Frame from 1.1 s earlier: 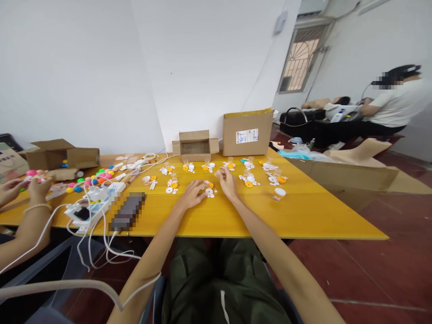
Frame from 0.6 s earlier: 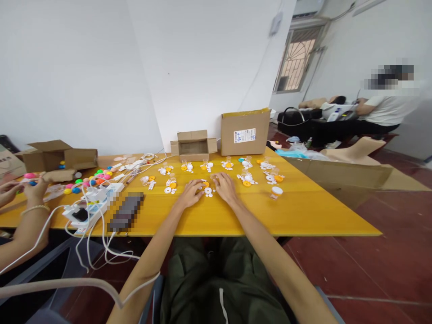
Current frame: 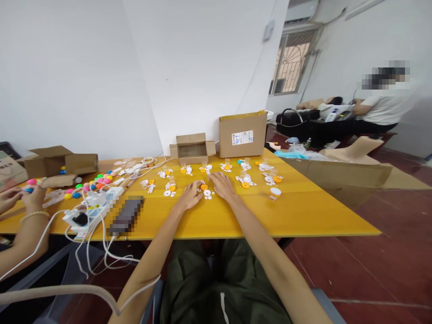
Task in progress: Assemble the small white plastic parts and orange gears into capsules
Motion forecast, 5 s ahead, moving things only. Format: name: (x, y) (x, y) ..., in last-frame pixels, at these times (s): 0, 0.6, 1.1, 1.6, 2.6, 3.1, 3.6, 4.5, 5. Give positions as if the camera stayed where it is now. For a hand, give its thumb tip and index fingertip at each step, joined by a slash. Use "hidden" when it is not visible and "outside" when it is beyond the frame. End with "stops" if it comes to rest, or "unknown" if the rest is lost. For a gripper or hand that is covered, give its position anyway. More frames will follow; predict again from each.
round white plastic disc: (207, 193) (207, 193) (207, 193) (207, 194) (200, 184) (201, 186) (207, 194) (208, 198) (208, 198)
left hand: (199, 196)/(202, 185) (200, 196)/(204, 190) (203, 199)/(210, 191) (205, 196)/(207, 198) (199, 185)/(200, 186) (201, 187)/(203, 187) (207, 196)/(207, 193) (206, 202)/(210, 198) (201, 195)/(208, 194)
right hand: (215, 184)/(204, 178) (214, 181)/(209, 177) (217, 181)/(213, 179) (216, 196)/(210, 195) (206, 202)/(202, 199) (209, 198)/(206, 198) (219, 194)/(211, 193) (219, 195)/(211, 195) (216, 195)/(212, 195)

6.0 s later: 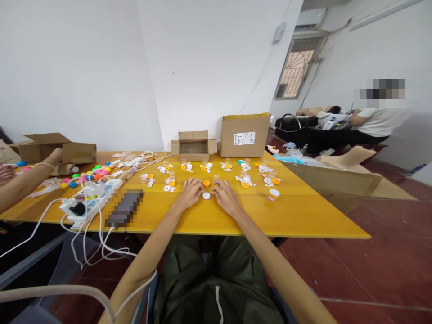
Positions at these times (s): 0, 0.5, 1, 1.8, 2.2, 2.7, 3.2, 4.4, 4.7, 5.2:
left hand: (202, 192)/(203, 193) (209, 200)/(207, 196) (207, 199)/(207, 196) (208, 199)/(208, 196) (210, 199)/(208, 196) (209, 199)/(209, 196) (209, 199)/(208, 196) (200, 193)/(206, 191) (201, 192)/(206, 194) (201, 190)/(203, 193)

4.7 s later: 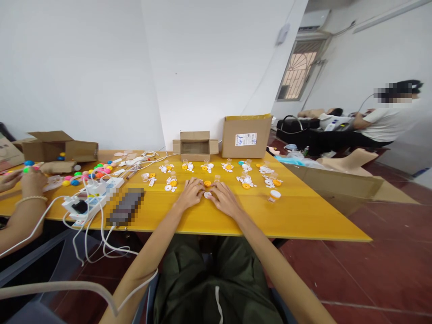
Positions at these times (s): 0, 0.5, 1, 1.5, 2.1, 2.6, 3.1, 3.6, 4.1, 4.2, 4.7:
right hand: (208, 195)/(206, 195) (208, 196)/(204, 194) (207, 195)/(204, 194) (207, 195)/(204, 194) (207, 195)/(204, 194) (206, 196)/(204, 194) (215, 189)/(209, 189) stops

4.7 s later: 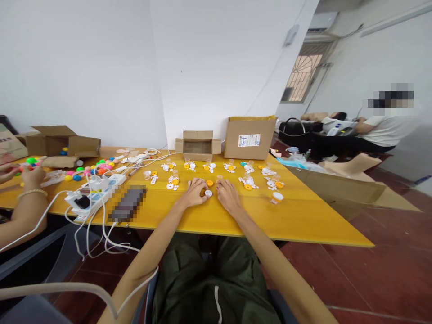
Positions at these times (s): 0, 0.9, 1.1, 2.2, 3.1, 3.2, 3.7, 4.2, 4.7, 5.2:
right hand: (218, 188)/(213, 187) (209, 190)/(206, 193) (209, 191)/(206, 194) (213, 193)/(205, 194) (209, 190)/(206, 193) (209, 190)/(206, 193) (208, 191)/(205, 193) (208, 191)/(205, 193) (208, 191)/(204, 193) (213, 187)/(207, 185)

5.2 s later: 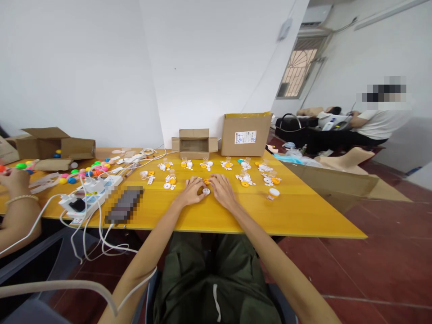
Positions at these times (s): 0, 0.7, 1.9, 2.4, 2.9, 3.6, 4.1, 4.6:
right hand: (210, 185)/(204, 184) (210, 187)/(208, 189) (207, 189)/(208, 191) (205, 192)/(207, 194) (213, 183)/(214, 185) (211, 186)/(212, 187) stops

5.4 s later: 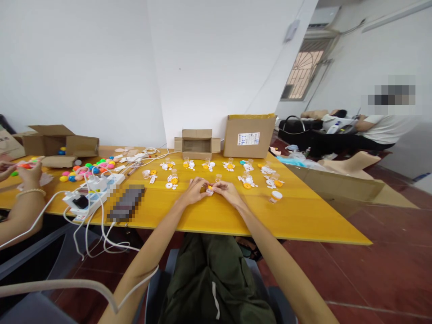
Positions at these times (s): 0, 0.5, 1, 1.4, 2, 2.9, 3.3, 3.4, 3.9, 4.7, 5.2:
left hand: (210, 195)/(210, 188) (210, 194)/(210, 188) (210, 194)/(210, 187) (210, 194)/(210, 188) (210, 194)/(209, 189) (210, 193)/(208, 188) (202, 188)/(205, 184) (198, 186)/(202, 182) (200, 186)/(201, 188) (194, 180)/(196, 181) (193, 181)/(196, 183)
right hand: (210, 189)/(211, 190) (208, 192)/(209, 189) (208, 193)/(208, 188) (208, 190)/(207, 188) (208, 190)/(207, 189) (210, 187)/(209, 187) (212, 185)/(210, 185) (214, 184)/(212, 184) (211, 184)/(207, 183) (200, 181)/(196, 183) (199, 181)/(196, 184)

